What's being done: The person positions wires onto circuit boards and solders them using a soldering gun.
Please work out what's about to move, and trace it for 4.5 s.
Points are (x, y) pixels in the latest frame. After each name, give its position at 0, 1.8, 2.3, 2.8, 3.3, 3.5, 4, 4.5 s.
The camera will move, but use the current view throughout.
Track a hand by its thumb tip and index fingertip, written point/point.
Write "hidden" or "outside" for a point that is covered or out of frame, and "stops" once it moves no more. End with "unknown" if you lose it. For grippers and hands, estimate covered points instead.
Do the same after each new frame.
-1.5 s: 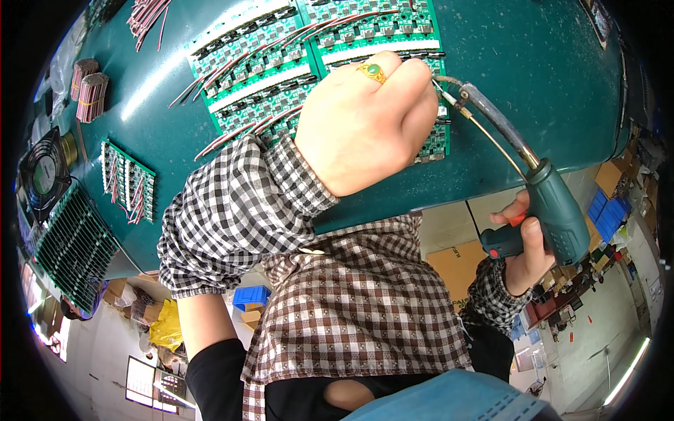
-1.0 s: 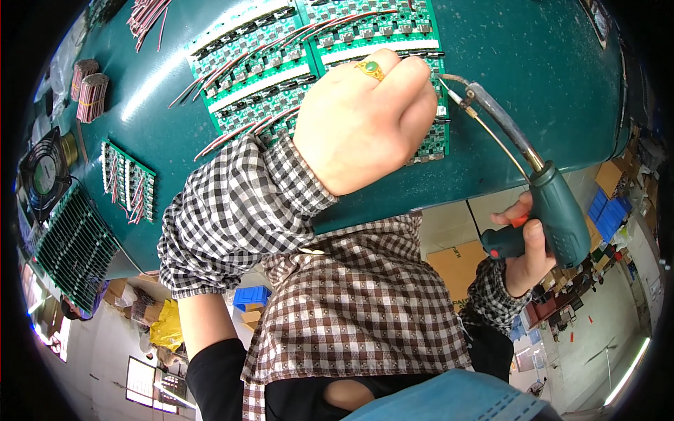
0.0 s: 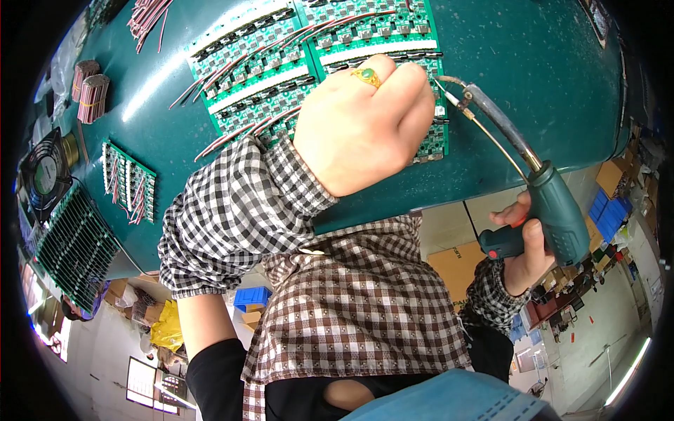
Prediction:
green soldering gun: (548, 192) (545, 191) (548, 193) (558, 170) (557, 169) (558, 168) (564, 163) (574, 123)
left hand: (390, 113)/(418, 87) (391, 114)/(419, 89) (393, 113)/(420, 89) (372, 112)/(412, 86) (329, 147)/(360, 115) (331, 196)/(345, 147) (358, 181)/(381, 129) (172, 32)/(166, 30)
right hand: (535, 221)/(526, 190) (532, 220)/(522, 192) (534, 222)/(525, 192) (559, 193)/(533, 169) (562, 194)/(531, 168) (562, 195)/(531, 167) (567, 180)/(541, 159) (578, 134)/(554, 123)

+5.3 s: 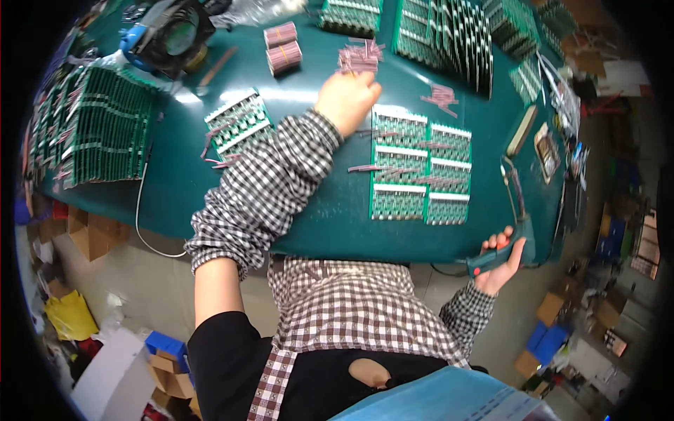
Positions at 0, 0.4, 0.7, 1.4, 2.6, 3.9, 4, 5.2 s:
green soldering gun: (522, 232) (510, 238) (498, 236) (498, 245) (459, 226) (463, 265) (463, 266) (458, 265)
left hand: (368, 99)/(369, 96) (375, 121)/(379, 118) (391, 208)/(397, 200) (373, 219)/(389, 205) (358, 227)/(374, 212) (360, 221)/(373, 209) stops
right hand: (522, 241)/(507, 233) (510, 249)/(493, 240) (500, 247)/(483, 235) (500, 256)/(482, 243) (468, 238)/(440, 228) (454, 283)/(448, 267) (454, 282)/(448, 267) (442, 286)/(442, 270)

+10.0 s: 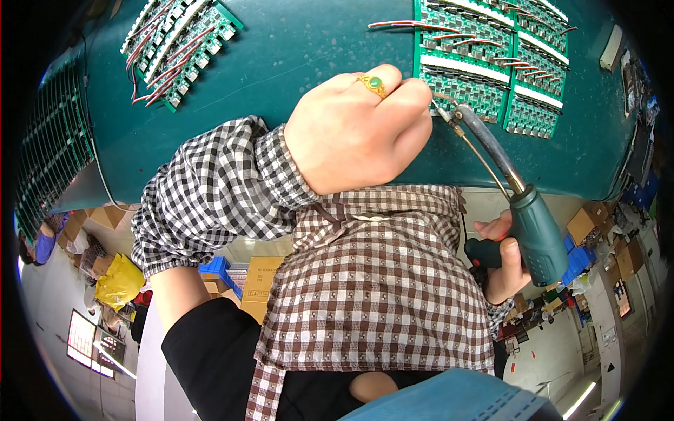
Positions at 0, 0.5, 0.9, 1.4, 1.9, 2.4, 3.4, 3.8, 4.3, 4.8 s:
green soldering gun: (532, 215) (533, 217) (532, 215) (528, 214) (530, 218) (529, 215) (525, 216) (529, 217) (565, 198) (587, 186)
right hand: (508, 240)/(509, 207) (507, 241)/(509, 206) (508, 241)/(510, 205) (504, 239)/(504, 207) (506, 242)/(508, 209) (505, 241)/(505, 209) (501, 241)/(502, 208) (506, 243)/(504, 213) (556, 221)/(543, 187) (583, 211)/(562, 180)

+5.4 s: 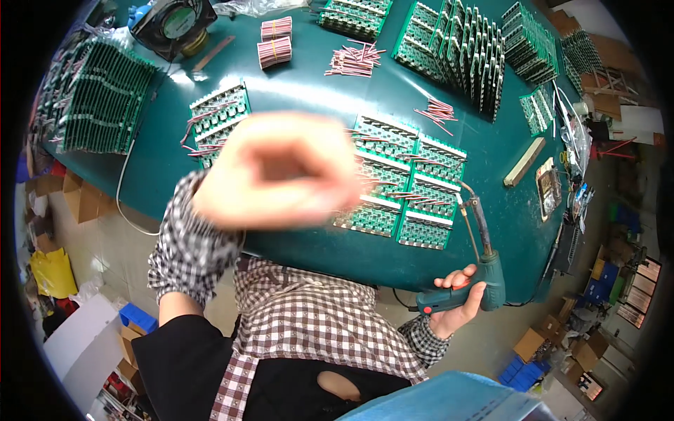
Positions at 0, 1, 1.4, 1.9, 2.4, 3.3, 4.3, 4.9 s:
green soldering gun: (489, 269) (485, 270) (479, 275) (470, 290) (457, 294) (444, 296) (434, 295) (432, 294)
left hand: (313, 173)/(324, 160) (332, 110)/(332, 99) (333, 154)/(348, 148) (334, 226)/(357, 214) (336, 228)/(358, 215) (335, 221)/(355, 213) (339, 216)/(355, 213) (339, 217)/(356, 213)
right hand: (486, 283)/(468, 268) (480, 285)/(463, 269) (472, 293)/(455, 276) (463, 307)/(448, 287) (444, 310)/(437, 288) (427, 313)/(427, 293) (413, 310)/(417, 291) (408, 310)/(415, 291)

